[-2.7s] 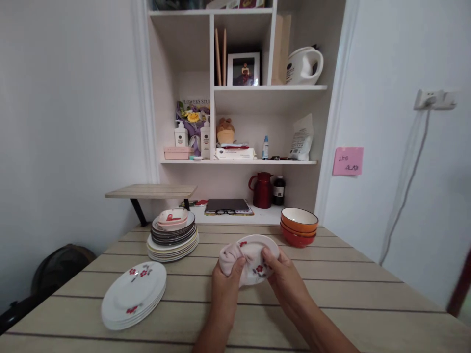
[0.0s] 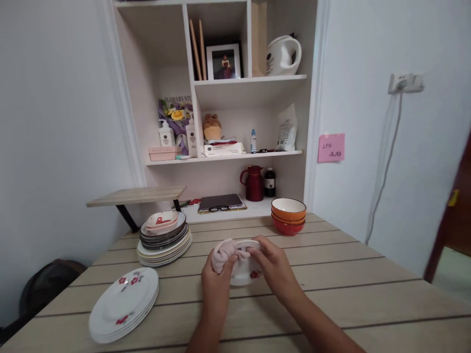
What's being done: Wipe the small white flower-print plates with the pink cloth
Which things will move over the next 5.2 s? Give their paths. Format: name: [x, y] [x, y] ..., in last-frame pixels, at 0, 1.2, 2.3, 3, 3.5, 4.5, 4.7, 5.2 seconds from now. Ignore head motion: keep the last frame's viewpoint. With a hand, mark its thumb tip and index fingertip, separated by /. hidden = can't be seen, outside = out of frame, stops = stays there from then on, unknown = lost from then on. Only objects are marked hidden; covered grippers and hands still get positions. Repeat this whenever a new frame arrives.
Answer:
pink cloth: [225, 255] [235, 262] [222, 255] [233, 262] [219, 255] [234, 262] [224, 254] [219, 255]
small white flower-print plate: [243, 264] [250, 254] [243, 249] [251, 252] [243, 251] [248, 253] [243, 260] [239, 252]
left hand: [234, 254]/[228, 248] [238, 261]/[240, 254] [233, 252]/[231, 247] [233, 264]/[237, 254] [230, 250]/[228, 249] [234, 264]/[237, 259] [234, 255]/[230, 250] [230, 253]/[229, 247]
right hand: [249, 248]/[248, 253] [255, 257]/[245, 254] [251, 243]/[252, 236] [252, 251]/[246, 255] [250, 246]/[246, 242] [252, 252]/[244, 251] [249, 250]/[246, 251] [245, 247]/[240, 243]

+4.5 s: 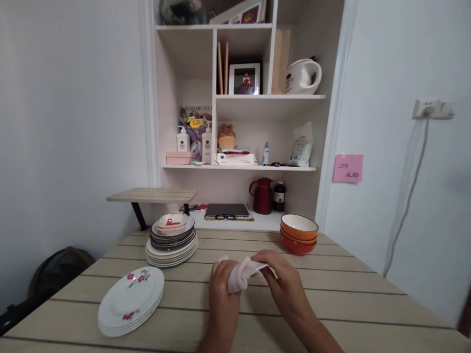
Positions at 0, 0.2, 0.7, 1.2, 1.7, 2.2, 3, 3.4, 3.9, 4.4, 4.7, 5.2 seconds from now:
pink cloth: [241, 274] [231, 264] [226, 264] [243, 274] [229, 263] [228, 263] [231, 265] [231, 264] [234, 265] [245, 274] [236, 266] [227, 262]
small white flower-print plate: [257, 266] [250, 273] [247, 264] [259, 265] [249, 267] [251, 262] [252, 272] [254, 264] [254, 261] [258, 265] [254, 272] [252, 264]
left hand: [241, 276]/[244, 271] [242, 266]/[237, 260] [237, 264]/[236, 257] [238, 277]/[245, 271] [239, 264]/[234, 254] [243, 264]/[239, 259] [240, 267]/[234, 256] [247, 266]/[246, 262] [242, 267]/[239, 261] [235, 279]/[245, 269] [243, 269]/[238, 261] [244, 263]/[240, 259]
right hand: [261, 266]/[253, 263] [257, 263]/[254, 263] [254, 260]/[248, 255] [262, 265]/[253, 262] [257, 263]/[258, 264] [258, 258]/[255, 252] [258, 262]/[260, 266] [262, 255]/[258, 246] [256, 261]/[259, 248] [266, 264]/[254, 262] [260, 261]/[256, 262] [263, 256]/[262, 250]

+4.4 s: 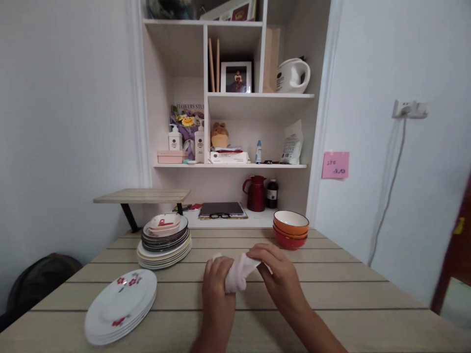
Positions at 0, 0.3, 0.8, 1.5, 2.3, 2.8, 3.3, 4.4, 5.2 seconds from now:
pink cloth: [239, 272] [230, 264] [222, 261] [237, 270] [224, 262] [236, 268] [225, 261] [238, 270] [229, 268]
small white flower-print plate: [252, 262] [248, 269] [246, 262] [253, 260] [247, 258] [252, 258] [247, 263] [252, 262] [266, 258]
left hand: [230, 277]/[239, 266] [237, 267]/[233, 259] [238, 261]/[234, 257] [237, 271]/[239, 268] [236, 260]/[233, 254] [239, 270]/[239, 264] [238, 261]/[235, 257] [236, 272]/[240, 264] [239, 269]/[237, 273]
right hand: [260, 260]/[248, 259] [254, 258]/[251, 259] [257, 252]/[256, 247] [258, 261]/[250, 249] [258, 252]/[257, 242] [256, 258]/[252, 256] [257, 252]/[253, 246] [256, 261]/[248, 259] [274, 252]/[283, 250]

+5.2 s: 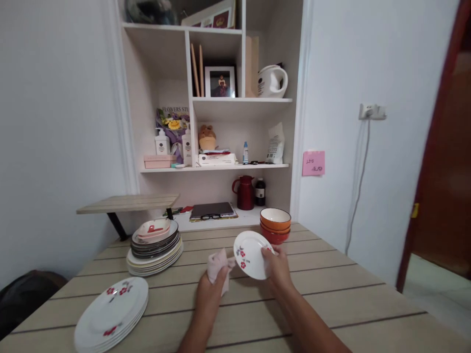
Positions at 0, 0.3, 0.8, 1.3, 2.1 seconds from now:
small white flower-print plate: [253, 255] [251, 261] [247, 258] [249, 260] [243, 254]
right hand: [261, 248]/[269, 246] [259, 258]/[266, 247] [252, 261]/[258, 242] [256, 261]/[256, 241] [245, 271]/[247, 249]

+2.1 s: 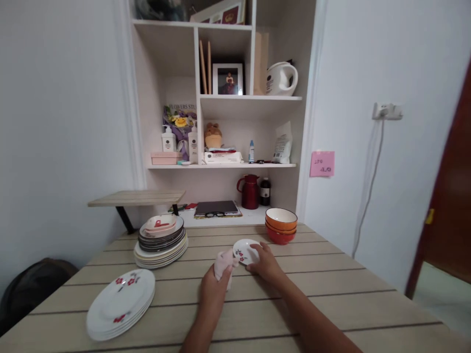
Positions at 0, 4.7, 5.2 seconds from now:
small white flower-print plate: [247, 252] [252, 239] [252, 239]
small white flower-print plate: [121, 299] [131, 297] [123, 301]
right hand: [249, 269]/[251, 247] [151, 283]/[164, 276] [148, 275]/[157, 279]

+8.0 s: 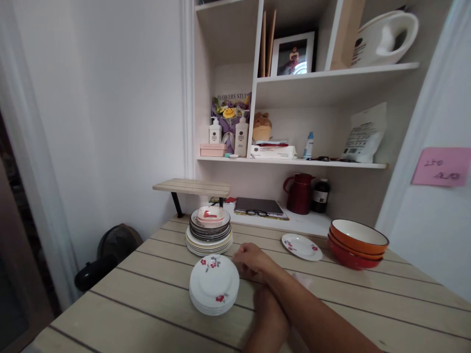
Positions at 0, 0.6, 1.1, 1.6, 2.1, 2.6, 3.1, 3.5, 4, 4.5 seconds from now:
pink cloth: hidden hidden [288, 283] [275, 270] [289, 283] [286, 278] [285, 275] [278, 267] [274, 267] [273, 269]
small white flower-print plate: [214, 279] [229, 269] [278, 237] [321, 262] [330, 256] [313, 263] [312, 267] [304, 269] [302, 272] [298, 269]
right hand: [229, 260]/[236, 260] [237, 258]/[240, 252] [280, 237]/[281, 228] [329, 267]/[319, 253] [344, 259]/[335, 246] [338, 264]/[325, 254] [330, 265]/[320, 253] [326, 270]/[312, 253] [320, 270]/[312, 257] [312, 273]/[310, 252]

